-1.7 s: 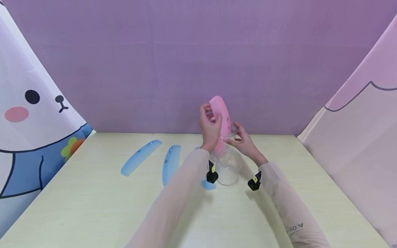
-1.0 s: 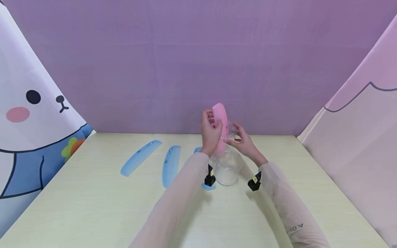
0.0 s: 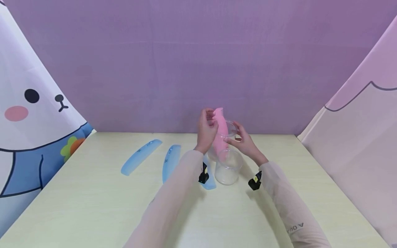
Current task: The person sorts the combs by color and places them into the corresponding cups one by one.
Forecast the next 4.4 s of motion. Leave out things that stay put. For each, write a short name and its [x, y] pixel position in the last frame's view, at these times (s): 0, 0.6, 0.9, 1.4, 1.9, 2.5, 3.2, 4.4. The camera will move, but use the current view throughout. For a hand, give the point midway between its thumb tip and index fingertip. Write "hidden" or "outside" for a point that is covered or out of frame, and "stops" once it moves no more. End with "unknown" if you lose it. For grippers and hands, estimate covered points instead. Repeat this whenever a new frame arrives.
left hand: [214, 116] [211, 118] [210, 119] [202, 127] [200, 140] [200, 149] stops
right hand: [229, 130] [229, 130] [230, 130] [236, 133] [237, 145] [235, 158] [233, 160] unknown

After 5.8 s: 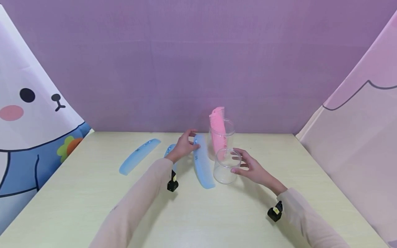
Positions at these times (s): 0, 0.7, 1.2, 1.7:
blue comb: [202, 162] [204, 155] [202, 143] [202, 132]
left hand: [197, 138] [200, 131] [198, 120] [198, 110]

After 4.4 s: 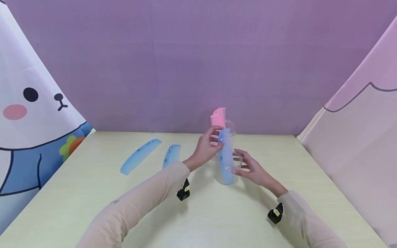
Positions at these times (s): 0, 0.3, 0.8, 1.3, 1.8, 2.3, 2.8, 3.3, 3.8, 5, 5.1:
blue comb: [171, 156] [171, 156] [171, 156] [171, 156] [171, 156] [171, 156] [170, 167] [170, 167] [169, 167] [169, 163] [169, 161]
left hand: [222, 136] [221, 137] [218, 137] [206, 140] [188, 150] [174, 150] [171, 151] [172, 152] [173, 152] [166, 143] [166, 142]

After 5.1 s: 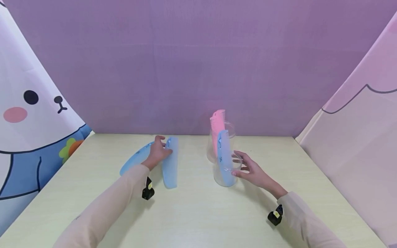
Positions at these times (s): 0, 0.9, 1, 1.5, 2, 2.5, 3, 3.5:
blue comb: [170, 163] [176, 151] [178, 149] [186, 141] [195, 135] [205, 131] [218, 135] [224, 141]
left hand: [166, 144] [172, 133] [173, 132] [180, 127] [188, 122] [199, 118] [212, 123] [219, 130]

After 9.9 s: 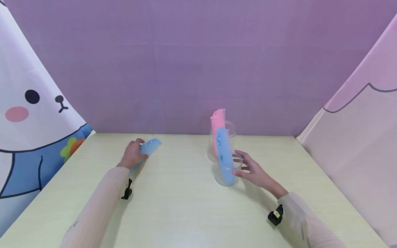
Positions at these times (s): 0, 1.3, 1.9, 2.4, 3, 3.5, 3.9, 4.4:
blue comb: [144, 154] [143, 152] [153, 146] [161, 142] [178, 140] [186, 135] [192, 132] [201, 128]
left hand: [143, 148] [143, 140] [151, 135] [159, 133] [175, 132] [183, 130] [187, 127] [196, 122]

